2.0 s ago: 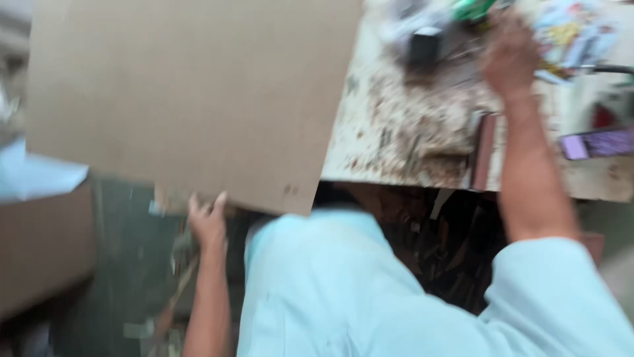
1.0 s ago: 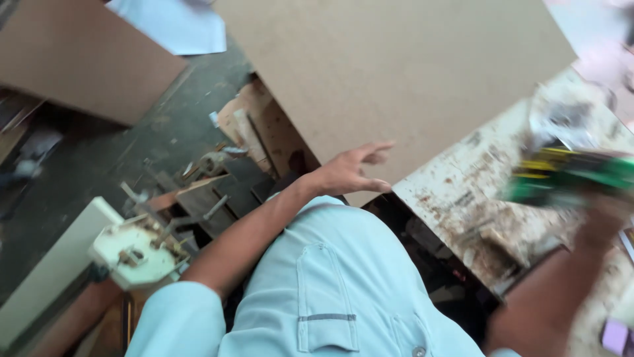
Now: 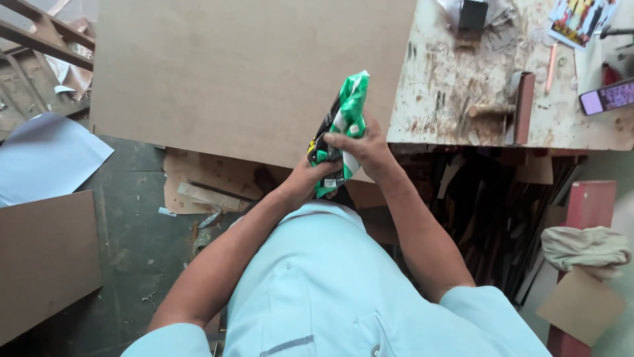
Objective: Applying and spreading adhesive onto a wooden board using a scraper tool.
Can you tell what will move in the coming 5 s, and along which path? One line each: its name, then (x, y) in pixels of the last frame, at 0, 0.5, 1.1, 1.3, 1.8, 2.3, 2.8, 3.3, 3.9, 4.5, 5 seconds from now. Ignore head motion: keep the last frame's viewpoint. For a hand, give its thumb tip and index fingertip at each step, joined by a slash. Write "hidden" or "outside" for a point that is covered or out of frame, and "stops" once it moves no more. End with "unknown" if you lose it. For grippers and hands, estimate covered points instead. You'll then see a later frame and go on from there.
green and black adhesive pouch: (340, 134) (342, 105) (347, 92) (347, 88) (346, 91) (349, 89) (354, 90) (355, 94) stops
left hand: (338, 164)/(340, 161) (257, 169)/(259, 160) (199, 254)/(195, 253) (203, 255)/(200, 255) (200, 240)/(197, 237) (206, 251)/(203, 249) (200, 248)/(198, 245) (205, 254)/(202, 252) (200, 249)/(197, 247) (205, 248)/(202, 246) (200, 243)/(197, 240)
right hand: (329, 139)/(336, 119) (342, 103)/(342, 85) (348, 85)/(344, 72) (330, 78)/(338, 66) (329, 66)/(342, 70) (341, 68)/(348, 74) (341, 57)/(350, 71) (343, 59)/(355, 74) (346, 63)/(358, 71) (348, 70)/(356, 79) (348, 69)/(354, 76)

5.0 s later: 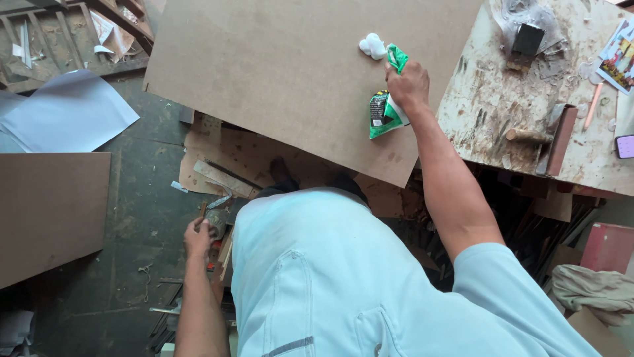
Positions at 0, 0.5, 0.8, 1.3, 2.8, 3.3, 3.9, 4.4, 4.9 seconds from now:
green and black adhesive pouch: (389, 94) (390, 96) (385, 99) (384, 104) (620, 18) outside stops
dark flat rectangular scraper: (526, 42) (526, 42) (526, 42) (526, 42) (526, 42) (526, 42) outside outside outside
left hand: (207, 221)/(204, 218) (210, 236)/(200, 233) (207, 232)/(193, 228) (213, 234)/(199, 230) (409, 43)/(406, 36) outside (473, 11)/outside (482, 1)/outside outside
right hand: (387, 66)/(392, 73) (391, 68)/(409, 60) (386, 61)/(400, 62) (383, 67)/(389, 73) (553, 46)/(577, 35) (529, 30)/outside (550, 4)/(540, 2) (523, 16)/(514, 11) (547, 13)/(539, 12)

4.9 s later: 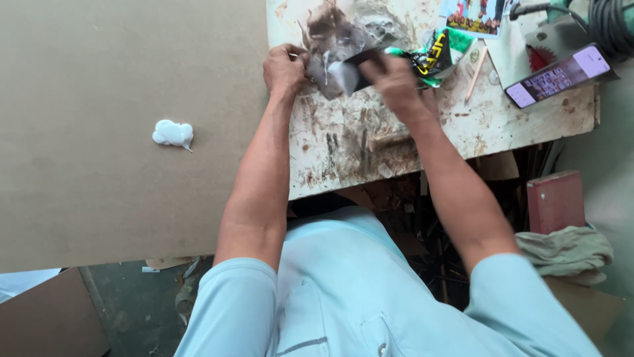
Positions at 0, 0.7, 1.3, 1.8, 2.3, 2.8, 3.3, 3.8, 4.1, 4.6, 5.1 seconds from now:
dark flat rectangular scraper: (359, 70) (214, 153) (345, 21) (323, 49) (349, 21) (361, 40) (379, 32) (215, 96) (150, 91) (193, 59) (221, 48)
large brown wooden board: (129, 124) (129, 124) (129, 124) (129, 124) (129, 124) (129, 124) (129, 124) (129, 124) (129, 124) (129, 124) (167, 85)
left hand: (302, 53)/(300, 52) (170, 254)/(169, 245) (249, 163)/(232, 141) (299, 79)/(289, 38) (286, 76)/(291, 44) (312, 62)/(313, 34) (286, 67)/(292, 37) (181, 247)/(165, 251) (176, 252)/(176, 239) (174, 245)/(178, 231) (105, 200)/(116, 182)
right hand: (363, 65)/(358, 64) (234, 155)/(215, 147) (350, 14)/(344, 7) (334, 51)/(323, 43) (346, 25)/(338, 27) (370, 41)/(356, 36) (378, 37)/(374, 31) (215, 92)/(216, 90) (155, 99)/(163, 94) (196, 66)/(203, 61) (227, 60)/(234, 59)

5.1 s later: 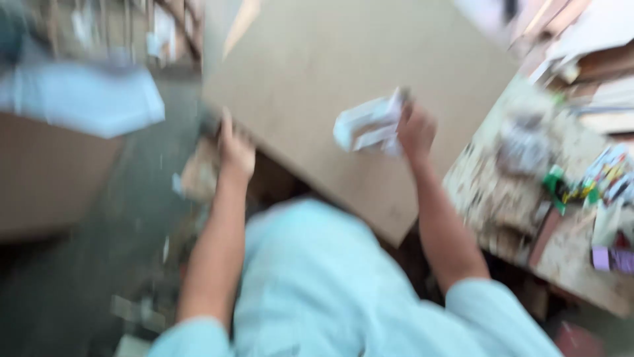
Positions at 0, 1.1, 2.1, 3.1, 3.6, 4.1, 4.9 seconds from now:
dark flat rectangular scraper: (404, 99) (354, 93) (235, 166) (260, 152) (254, 129) (275, 155) (277, 93)
large brown wooden board: (357, 89) (372, 67) (379, 65) stops
left hand: (225, 115)/(236, 110) (227, 138)/(246, 123) (218, 159)/(256, 145) (216, 164)/(252, 146) (218, 163)/(256, 143) (216, 164)/(252, 144) (212, 158)/(252, 136)
right hand: (401, 108)/(402, 110) (355, 98)/(356, 95) (248, 173)/(231, 149) (272, 147)/(255, 137) (271, 139)/(252, 122) (289, 143)/(266, 135) (289, 80)/(279, 78)

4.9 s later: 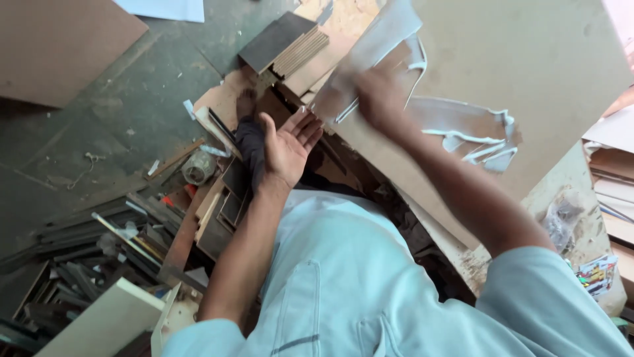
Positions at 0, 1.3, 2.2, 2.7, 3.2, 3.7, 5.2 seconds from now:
dark flat rectangular scraper: (355, 79) outside (502, 161) (514, 227) (490, 247) (496, 68) (315, 88)
large brown wooden board: (475, 94) (475, 94) (475, 94) (473, 128) (480, 124) (472, 93) (472, 93)
left hand: (260, 117)/(309, 111) (260, 97)/(313, 100) (263, 106)/(312, 105) (274, 120)/(311, 107) (296, 113)/(319, 109) (275, 94)/(301, 88) (263, 80)/(310, 82)
right hand: (375, 73)/(366, 66) (471, 10)/outside (427, 147)/(420, 131) (508, 232)/(505, 227) (496, 258)/(499, 248) (498, 77)/(500, 63) (339, 88)/(328, 73)

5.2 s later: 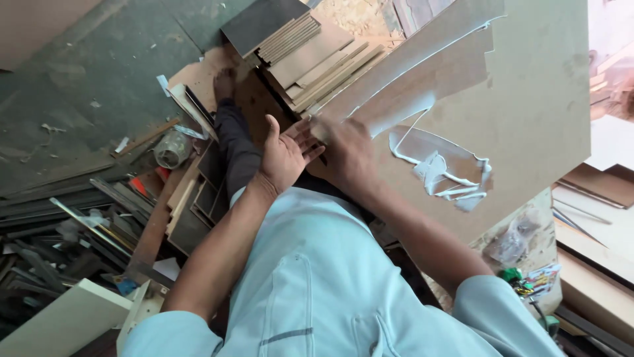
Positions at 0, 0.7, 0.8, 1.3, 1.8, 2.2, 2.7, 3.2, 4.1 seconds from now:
dark flat rectangular scraper: (319, 129) (325, 113) (326, 106) (444, 110) (438, 174) (430, 179) (446, 180) (427, 184) (350, 139)
left hand: (267, 116)/(314, 119) (233, 125)/(286, 116) (227, 126)/(280, 115) (290, 143)/(338, 130) (397, 204)/(401, 154) (408, 210)/(407, 151) (403, 213)/(408, 158) (398, 205)/(402, 156) (287, 108)/(305, 109)
right hand: (344, 131)/(334, 116) (328, 97)/(329, 62) (340, 103)/(343, 62) (453, 122)/(450, 119) (442, 184)/(439, 178) (433, 193)/(429, 182) (451, 190)/(449, 186) (435, 193)/(428, 189) (376, 140)/(371, 123)

